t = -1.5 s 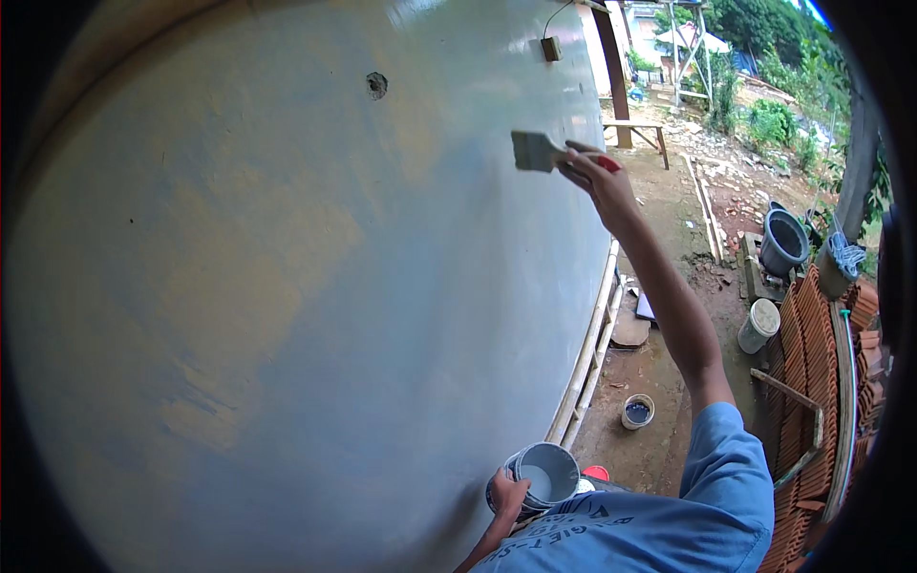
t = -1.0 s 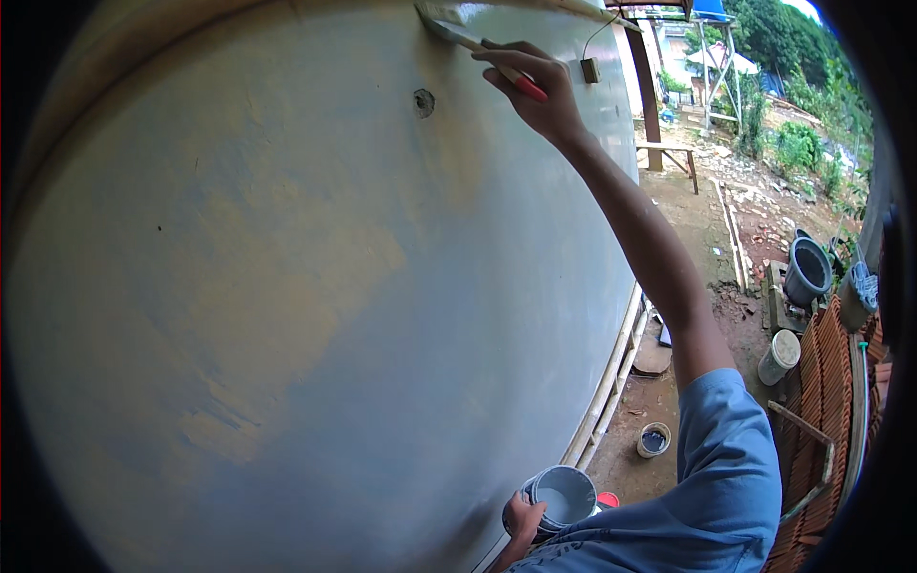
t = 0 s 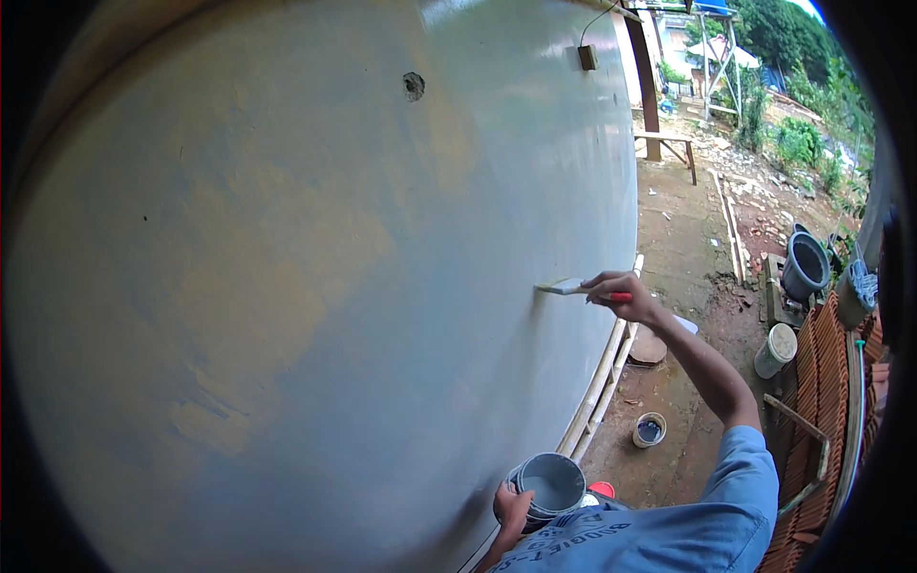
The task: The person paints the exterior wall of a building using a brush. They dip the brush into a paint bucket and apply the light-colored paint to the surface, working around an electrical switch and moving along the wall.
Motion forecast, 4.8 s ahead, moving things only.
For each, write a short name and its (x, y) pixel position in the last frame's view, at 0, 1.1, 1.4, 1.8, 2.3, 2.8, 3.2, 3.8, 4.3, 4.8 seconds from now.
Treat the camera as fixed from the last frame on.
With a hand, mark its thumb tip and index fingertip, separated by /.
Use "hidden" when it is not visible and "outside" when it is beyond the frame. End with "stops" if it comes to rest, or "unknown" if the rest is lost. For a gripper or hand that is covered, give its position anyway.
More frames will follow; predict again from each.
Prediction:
paintbrush with red-tipped handle: (582, 289) (509, 24) (513, 165) (538, 128) (474, 19) (585, 201) (618, 286) (728, 386) (721, 397) (704, 398)
right hand: (594, 295)/(590, 291) (497, 43)/(493, 36) (531, 194)/(527, 191) (561, 151)/(554, 144) (493, 29)/(484, 22) outside (627, 289)/(624, 284) (732, 380)/(731, 378) (723, 396)/(725, 394) (703, 400)/(702, 399)

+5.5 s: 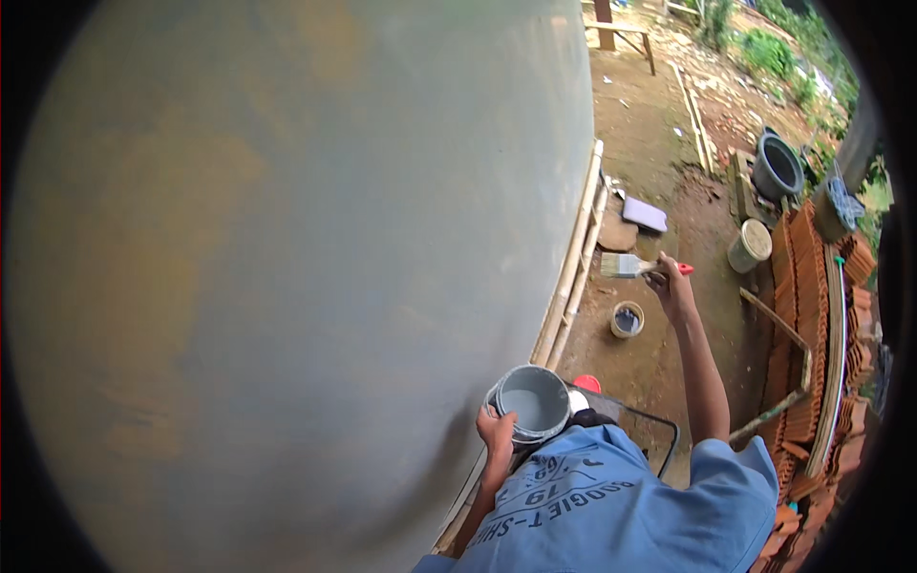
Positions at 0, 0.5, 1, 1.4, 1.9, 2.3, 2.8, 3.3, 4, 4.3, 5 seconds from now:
paintbrush with red-tipped handle: (645, 268) outside outside (471, 131) (469, 78) outside outside (418, 13) (482, 116) (481, 105) (480, 83)
right hand: (661, 254)/(658, 258) outside outside (480, 104)/(491, 116) (469, 55)/(480, 64) outside outside unknown

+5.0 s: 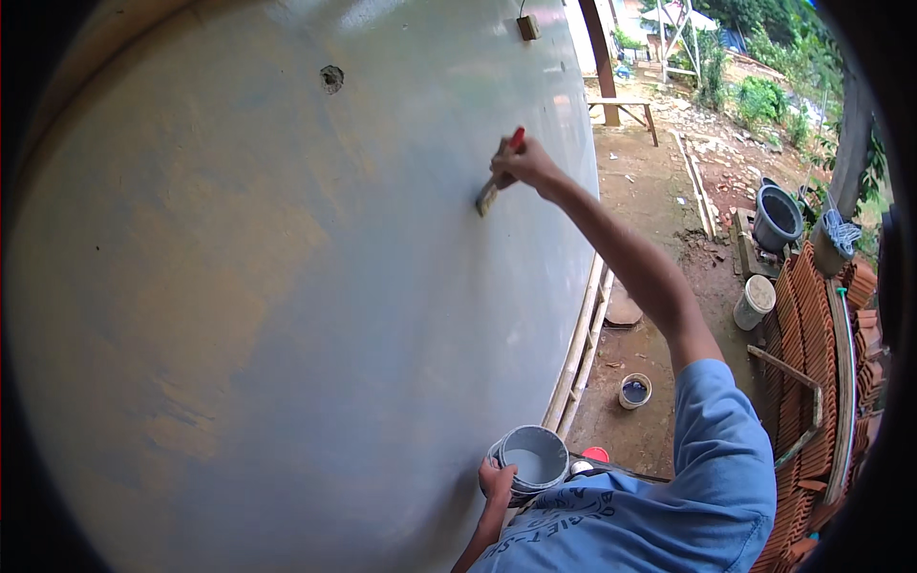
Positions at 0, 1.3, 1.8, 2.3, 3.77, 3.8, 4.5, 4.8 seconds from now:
paintbrush with red-tipped handle: (497, 176) (452, 27) (560, 287) (497, 81) (549, 434) (547, 434) (523, 436) (543, 426)
bucket of gray paint: (532, 460) (534, 459) (533, 459) (535, 458) (540, 441) (540, 441) (546, 437) (544, 435)
left hand: (516, 466)/(502, 458) (518, 468)/(499, 467) (518, 470)/(499, 468) (519, 470)/(500, 469) (521, 452)/(506, 450) stops
right hand: (493, 162)/(498, 162) (485, 25)/(486, 29) (557, 280)/(558, 281) (508, 90)/(506, 87) (551, 431)/(556, 436) (549, 430)/(554, 435) (521, 436)/(524, 437) (544, 419)/(543, 423)

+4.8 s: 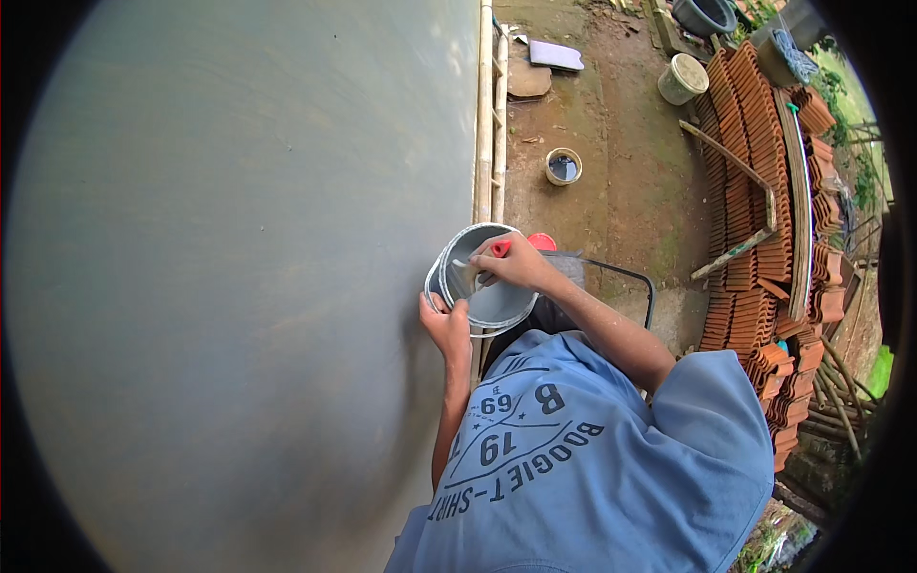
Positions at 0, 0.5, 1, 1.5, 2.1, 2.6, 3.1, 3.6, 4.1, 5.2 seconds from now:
paintbrush with red-tipped handle: (479, 268) (501, 244) (437, 36) (404, 13) outside hidden (451, 116) outside hidden hidden
bucket of gray paint: (484, 278) (476, 272) (473, 282) (475, 282) (473, 285) (475, 282) (470, 290) (480, 279) (478, 280) (480, 291)
right hand: (477, 260)/(478, 263) (507, 232)/(507, 236) (464, 15)/(453, 26) unknown

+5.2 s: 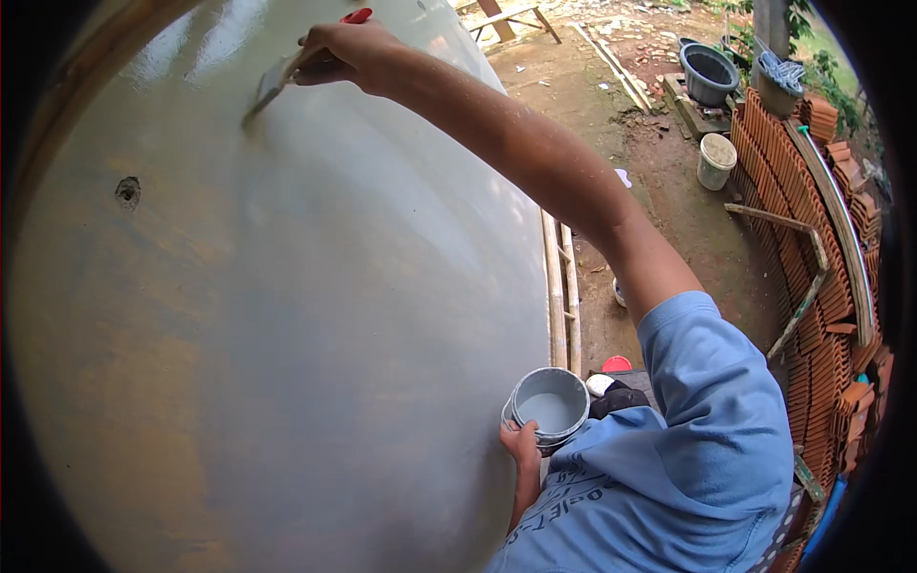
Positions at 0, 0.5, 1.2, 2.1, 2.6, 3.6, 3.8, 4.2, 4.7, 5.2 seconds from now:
paintbrush with red-tipped handle: (297, 62) (492, 272) (349, 141) (522, 309) (473, 227) (503, 236) (506, 240) (393, 92) (521, 287) (545, 359)
bucket of gray paint: (549, 405) (551, 406) (545, 401) (538, 416) (543, 409) (544, 408) (543, 410) (548, 396) (548, 385) (546, 382)
left hand: (536, 422)/(517, 425) (539, 422)/(520, 426) (533, 416)/(516, 423) (523, 436)/(505, 437) (528, 431)/(512, 432) (534, 427)/(515, 431) (534, 427)/(515, 431) (536, 416)/(518, 421) (534, 404)/(516, 407) (532, 399)/(514, 405)
right hand: (312, 46)/(314, 55) (503, 262)/(496, 263) (348, 116)/(355, 125) (522, 305)/(519, 305) (472, 219)/(472, 225) (513, 228)/(506, 229) (508, 228)/(507, 231) (394, 77)/(399, 84) (523, 266)/(520, 273) (547, 365)/(547, 361)

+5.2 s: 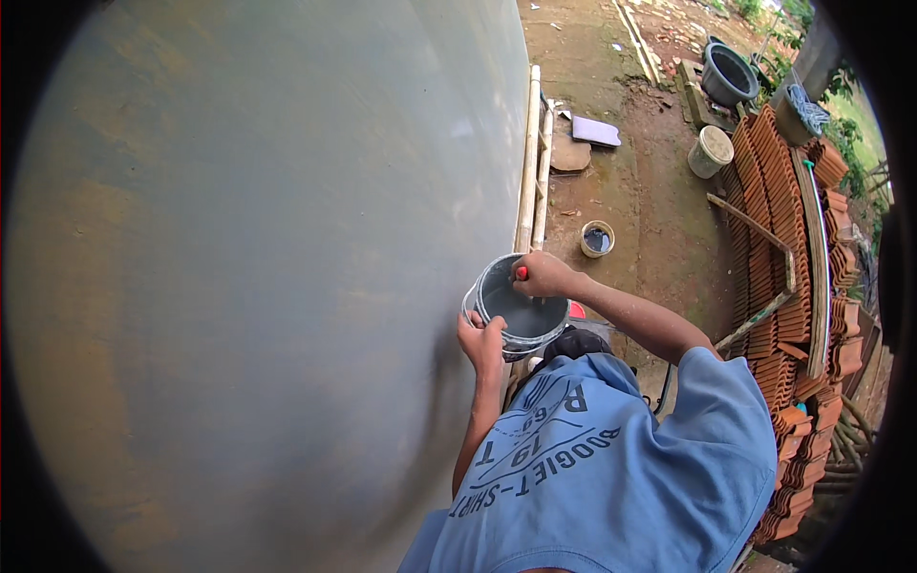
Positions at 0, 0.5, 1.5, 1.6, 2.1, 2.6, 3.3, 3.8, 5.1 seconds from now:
paintbrush with red-tipped handle: (520, 279) (543, 251) (510, 203) (488, 132) hidden (339, 64) (410, 151) hidden hidden
bucket of gray paint: (520, 302) (552, 309) (513, 313) (515, 316) (513, 327) (507, 341) (510, 343) (508, 349) (509, 358)
left hand: (502, 319)/(482, 322) (500, 322)/(480, 323) (495, 322)/(479, 325) (496, 323)/(480, 326) (496, 335)/(480, 337) (492, 349)/(478, 352) (492, 354)/(476, 358) (492, 360)/(475, 363) (495, 369)/(481, 374)
right hand: (522, 286)/(522, 281) (530, 271)/(525, 270) (530, 181)/(519, 185) (520, 116)/(502, 112) unknown

